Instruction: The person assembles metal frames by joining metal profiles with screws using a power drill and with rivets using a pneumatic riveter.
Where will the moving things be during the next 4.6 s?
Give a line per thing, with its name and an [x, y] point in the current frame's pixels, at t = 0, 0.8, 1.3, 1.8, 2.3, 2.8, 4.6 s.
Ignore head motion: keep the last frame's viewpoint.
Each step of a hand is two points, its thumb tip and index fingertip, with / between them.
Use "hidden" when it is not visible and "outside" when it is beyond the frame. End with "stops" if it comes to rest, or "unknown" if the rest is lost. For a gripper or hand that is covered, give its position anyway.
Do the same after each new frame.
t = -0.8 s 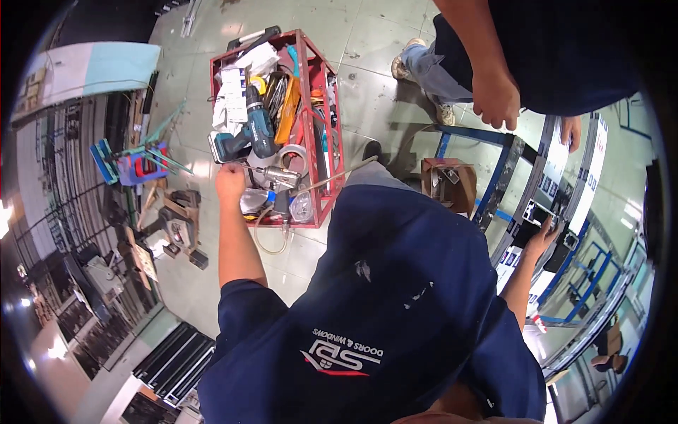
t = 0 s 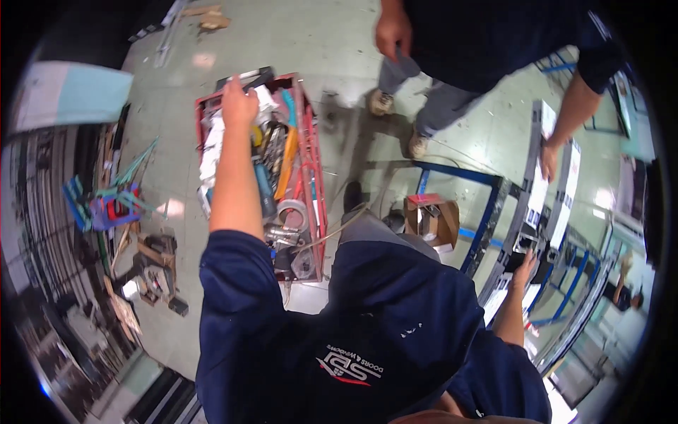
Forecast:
steel ratchet wrench: hidden hidden hidden [535, 244] [537, 239] [532, 229] hidden
left hand: [256, 91]/[242, 78] [211, 130]/[215, 134] [392, 214]/[385, 211] [519, 245]/[512, 235] [519, 248]/[518, 234] [505, 253]/[511, 236] [221, 215]/[216, 219]
right hand: [525, 253]/[532, 252] [519, 250]/[521, 253] [515, 247]/[515, 250] [518, 249]/[519, 251] [519, 247]/[520, 250] [527, 245]/[524, 242] [503, 253]/[527, 250]

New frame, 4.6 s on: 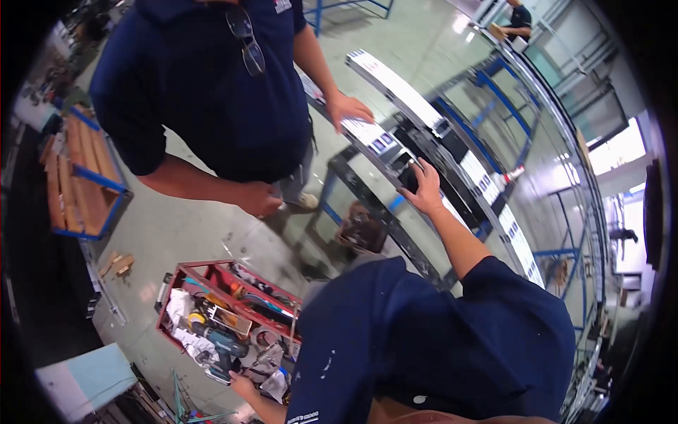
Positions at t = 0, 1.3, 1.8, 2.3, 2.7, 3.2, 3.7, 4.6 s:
long dark aluminium profile with white label film: [450, 217] [450, 217] [518, 329] [529, 360] [532, 379] [534, 387] [545, 384] [545, 397]
left hand: [229, 370]/[233, 375] [271, 313]/[249, 313] [464, 292]/[483, 270] [499, 323]/[521, 306] [512, 338]/[528, 321] [525, 370]/[538, 357] [536, 393]/[544, 384] [539, 385]/[539, 375]
right hand: [402, 191]/[413, 164] [477, 293]/[491, 282] [452, 347]/[452, 345] [379, 399]/[370, 400] [419, 419]/[413, 419] [510, 416]/[506, 413] [526, 422]/[524, 416] [544, 416]/[545, 410]

